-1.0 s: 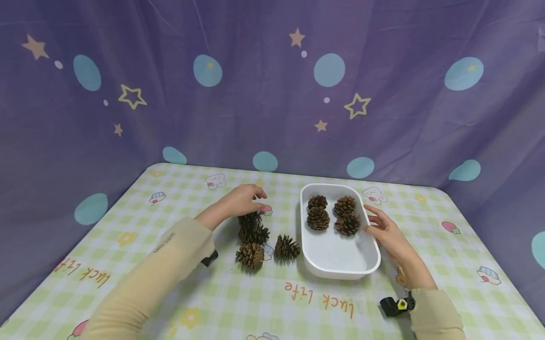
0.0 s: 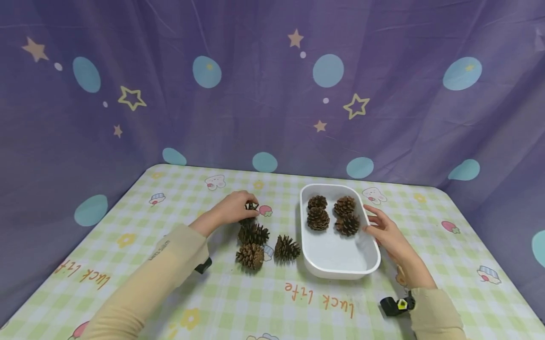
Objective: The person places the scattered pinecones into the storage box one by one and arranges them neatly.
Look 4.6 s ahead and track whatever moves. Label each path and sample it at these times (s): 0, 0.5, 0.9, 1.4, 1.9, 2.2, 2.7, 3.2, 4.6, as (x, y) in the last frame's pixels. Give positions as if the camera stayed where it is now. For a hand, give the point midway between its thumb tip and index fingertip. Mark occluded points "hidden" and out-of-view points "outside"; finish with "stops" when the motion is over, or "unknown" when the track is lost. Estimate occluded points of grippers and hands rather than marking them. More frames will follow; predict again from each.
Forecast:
large brown pinecone: (250, 212) (250, 208) (252, 200) (264, 201) (281, 207) (292, 211) (312, 218) (325, 227) (347, 243)
left hand: (253, 209) (253, 200) (256, 191) (266, 191) (283, 198) (295, 202) (315, 210) (329, 219) (348, 239)

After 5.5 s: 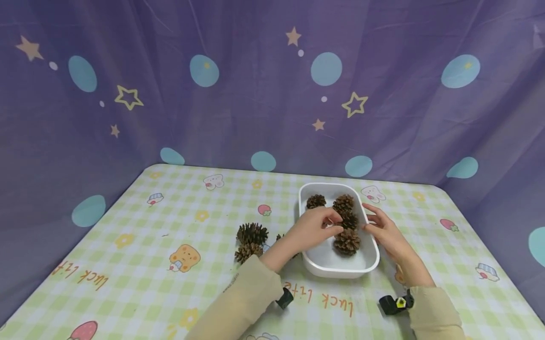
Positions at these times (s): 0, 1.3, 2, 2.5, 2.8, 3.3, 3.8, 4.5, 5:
small brown pinecone: (280, 240) (290, 247) (290, 245) (287, 232) (294, 224) (313, 220) (324, 232) (324, 239) (323, 234)
left hand: (336, 225) (291, 247) (291, 249) (289, 233) (297, 222) (316, 218) (327, 233) (322, 237) (320, 229)

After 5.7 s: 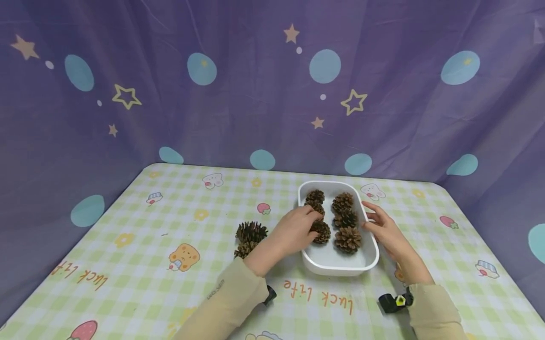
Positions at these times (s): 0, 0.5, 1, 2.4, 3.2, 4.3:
dark pinecone: (251, 231) (251, 231) (251, 231) (254, 230) (255, 218) (278, 220)
left hand: (314, 223) (293, 220) (265, 217) (260, 228) (262, 212) (282, 212)

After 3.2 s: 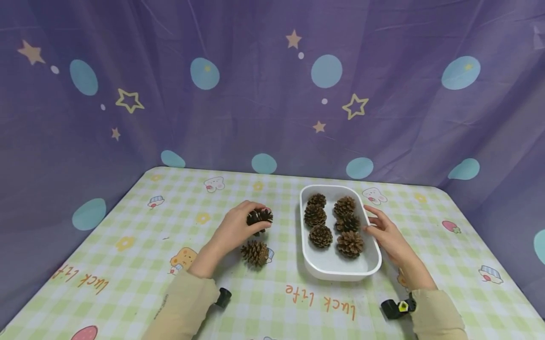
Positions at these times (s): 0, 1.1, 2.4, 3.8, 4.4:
dark pinecone: (259, 220) (281, 220) (326, 246) (325, 253) (325, 252)
left hand: (264, 215) (284, 216) (333, 243) (326, 251) (319, 243)

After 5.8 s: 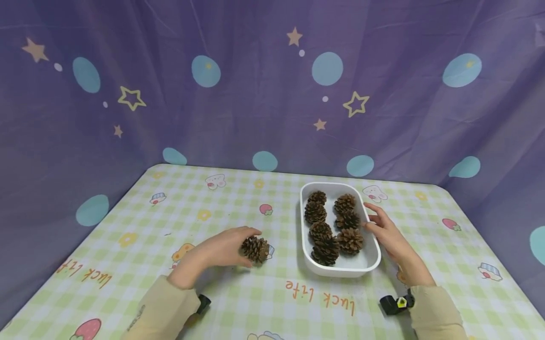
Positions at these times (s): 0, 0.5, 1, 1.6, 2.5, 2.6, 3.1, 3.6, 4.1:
light brown pinecone: (255, 249) (259, 249) (268, 246) (296, 236) (339, 238) (344, 238) (357, 250) (358, 254) (359, 255)
left hand: (252, 249) (255, 247) (265, 246) (293, 235) (345, 239) (347, 240) (354, 249) (356, 254) (358, 255)

